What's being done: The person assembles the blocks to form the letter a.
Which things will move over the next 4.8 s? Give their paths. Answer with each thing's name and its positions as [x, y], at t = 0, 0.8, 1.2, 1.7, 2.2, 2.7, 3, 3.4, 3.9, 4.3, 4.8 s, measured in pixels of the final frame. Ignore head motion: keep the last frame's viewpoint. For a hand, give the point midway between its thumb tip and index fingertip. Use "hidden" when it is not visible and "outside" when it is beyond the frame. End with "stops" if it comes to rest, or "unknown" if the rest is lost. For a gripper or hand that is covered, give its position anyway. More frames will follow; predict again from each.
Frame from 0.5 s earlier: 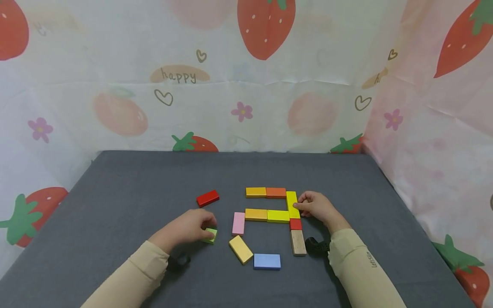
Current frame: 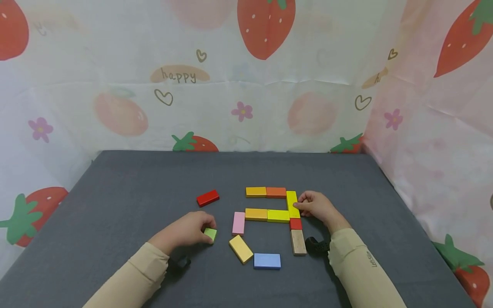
green square block: [210, 235] [236, 232] [261, 235] [281, 243] [289, 254] [291, 260] stops
left hand: [213, 232] [237, 225] [259, 228] [277, 234] [283, 244] [282, 251] [282, 252] [282, 252] [268, 257] [270, 257] [266, 250]

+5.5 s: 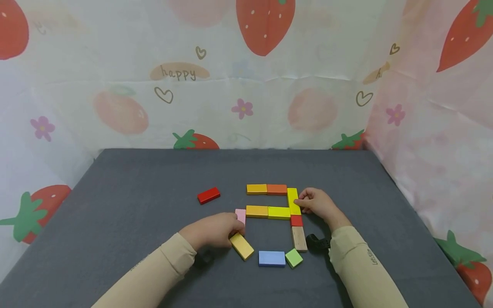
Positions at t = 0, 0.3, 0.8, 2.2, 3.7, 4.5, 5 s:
long red block: [209, 196] [209, 196] [209, 196] [209, 196] [213, 199] [256, 203] [299, 238]
left hand: [236, 237] [241, 239] [239, 239] [239, 215] [210, 196] [253, 199] [290, 229]

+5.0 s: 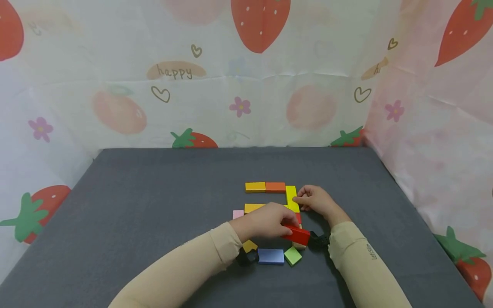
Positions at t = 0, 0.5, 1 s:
long red block: [297, 235] [316, 256] hidden
left hand: [288, 226] [306, 243] unknown

